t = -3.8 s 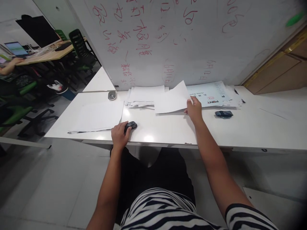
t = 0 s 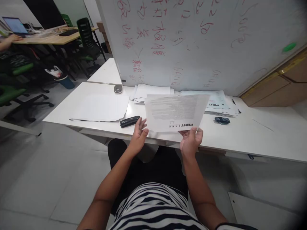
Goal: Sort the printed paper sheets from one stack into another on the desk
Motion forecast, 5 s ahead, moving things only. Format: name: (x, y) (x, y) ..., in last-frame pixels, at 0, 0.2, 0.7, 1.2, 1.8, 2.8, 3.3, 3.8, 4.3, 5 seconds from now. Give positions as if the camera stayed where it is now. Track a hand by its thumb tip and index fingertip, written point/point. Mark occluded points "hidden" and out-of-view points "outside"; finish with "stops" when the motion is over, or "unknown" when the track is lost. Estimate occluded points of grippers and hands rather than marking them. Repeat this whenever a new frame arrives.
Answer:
black stapler: (130, 121) (130, 121) (130, 121) (130, 121) (134, 120) (134, 125) (134, 124) (136, 128) stops
PONY paper set with dense text: (175, 113) (167, 122) (171, 126) (166, 127) (167, 138) (159, 142) (159, 140) (177, 135) (176, 122) (154, 94)
left hand: (146, 130)/(142, 118) (148, 130)/(149, 126) (151, 131)/(149, 125) (152, 130)/(152, 127) (139, 123)/(136, 116) (139, 125)/(138, 123) (145, 115)/(144, 108) (137, 126)/(136, 123) (133, 122)/(134, 123) (132, 122)/(133, 125)
right hand: (196, 127)/(194, 127) (187, 137)/(186, 136) (187, 131)/(189, 126) (177, 134)/(178, 129) (182, 142)/(180, 138) (174, 143)/(171, 140) (173, 144)/(171, 140) (188, 139)/(188, 138) (190, 127)/(190, 124) (173, 101)/(176, 95)

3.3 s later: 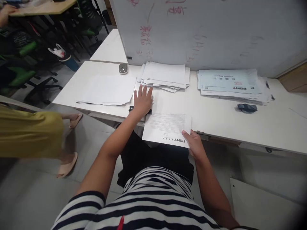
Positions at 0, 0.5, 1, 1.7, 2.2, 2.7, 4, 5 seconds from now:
PONY paper set with dense text: (168, 128) (188, 124) (189, 109) (164, 76) stops
paper set with light blue PONY cover and blank back: (228, 82) (228, 82) (228, 82) (228, 82) (228, 82) (232, 82) (202, 87) (174, 114)
left hand: (154, 101)/(152, 92) (145, 112)/(143, 109) (141, 108)/(141, 109) (139, 108)/(140, 111) (139, 107)/(140, 110) (139, 107)/(141, 109) (139, 108)/(141, 110) (164, 112)/(168, 116)
right hand: (183, 133)/(180, 129) (202, 129)/(201, 127) (206, 116)/(206, 112) (187, 84)/(192, 77) (205, 93)/(217, 85) (211, 91)/(213, 89) (222, 81)/(213, 87) (184, 110)/(175, 108)

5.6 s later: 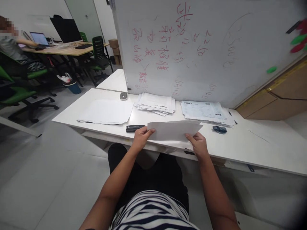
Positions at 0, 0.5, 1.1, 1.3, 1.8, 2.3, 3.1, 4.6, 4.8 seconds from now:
paper set with light blue PONY cover and blank back: (173, 130) (172, 131) (170, 140) (166, 144) (160, 143) (161, 143) (174, 141) (155, 102) (156, 101)
left hand: (153, 129)/(153, 131) (157, 130)/(155, 125) (140, 125)/(141, 122) (139, 124)/(137, 128) (139, 123)/(137, 129) stops
right hand: (187, 134)/(187, 131) (183, 133)/(186, 130) (184, 145)/(182, 144) (178, 149)/(177, 148) (172, 147)/(171, 147) (172, 148)/(172, 148) (186, 146)/(185, 144) (165, 102)/(169, 98) (172, 108)/(175, 103)

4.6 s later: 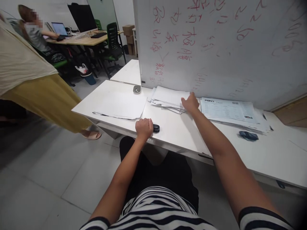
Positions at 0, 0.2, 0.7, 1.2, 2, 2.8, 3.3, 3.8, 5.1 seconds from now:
PONY paper set with table and QR codes: (228, 111) (228, 111) (228, 111) (232, 110) (227, 109) (192, 142) (191, 143) (190, 132) (178, 147)
left hand: (149, 119)/(149, 125) (149, 120)/(149, 125) (149, 119)/(149, 125) (149, 119)/(149, 125) (149, 119)/(149, 125) (160, 141)/(168, 136) (166, 133)/(166, 131) (169, 132)/(166, 124) (156, 128)/(153, 123)
right hand: (182, 98)/(187, 93) (190, 105)/(193, 99) (204, 113)/(214, 109) (213, 114)/(211, 113) (212, 114)/(211, 115) (214, 151)/(212, 148) (206, 147)/(207, 142) (200, 140)/(202, 137) (190, 154)/(188, 148)

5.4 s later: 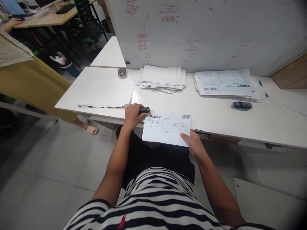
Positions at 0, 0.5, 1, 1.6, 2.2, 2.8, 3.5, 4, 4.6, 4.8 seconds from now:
PONY paper set with table and QR codes: (167, 128) (167, 128) (166, 128) (166, 128) (166, 128) (166, 129) (184, 123) (173, 86) (161, 75) (161, 75)
left hand: (147, 113)/(143, 108) (147, 113)/(143, 108) (148, 114)/(144, 109) (147, 109)/(146, 110) (146, 108)/(146, 110) (146, 108)/(146, 110) (146, 108)/(146, 109) (144, 108)/(144, 110) stops
right hand: (181, 133)/(180, 127) (180, 133)/(179, 128) (180, 134)/(178, 128) (179, 134)/(178, 128) (179, 133)/(177, 128) (178, 134)/(177, 129) (198, 131)/(198, 124) (184, 92)/(185, 86) (187, 85)/(193, 77) (202, 88)/(210, 80)

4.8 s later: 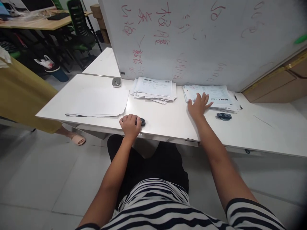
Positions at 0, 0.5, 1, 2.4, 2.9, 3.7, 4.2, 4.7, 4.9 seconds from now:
white PONY paper set with blank back: (211, 95) (210, 95) (211, 95) (203, 88) (177, 120) (185, 120) (182, 124) (180, 126) (177, 129)
left hand: (138, 118)/(138, 120) (138, 118)/(138, 120) (138, 118)/(139, 119) (138, 118)/(139, 119) (151, 123)/(150, 117) (160, 122)/(158, 119) (158, 124)/(157, 121) stops
right hand: (191, 101)/(197, 94) (192, 103)/(202, 98) (195, 102)/(198, 100) (208, 98)/(206, 97) (198, 129)/(196, 129) (191, 123)/(197, 117) (190, 126)/(191, 123) (191, 130)/(191, 130) (193, 132)/(190, 131)

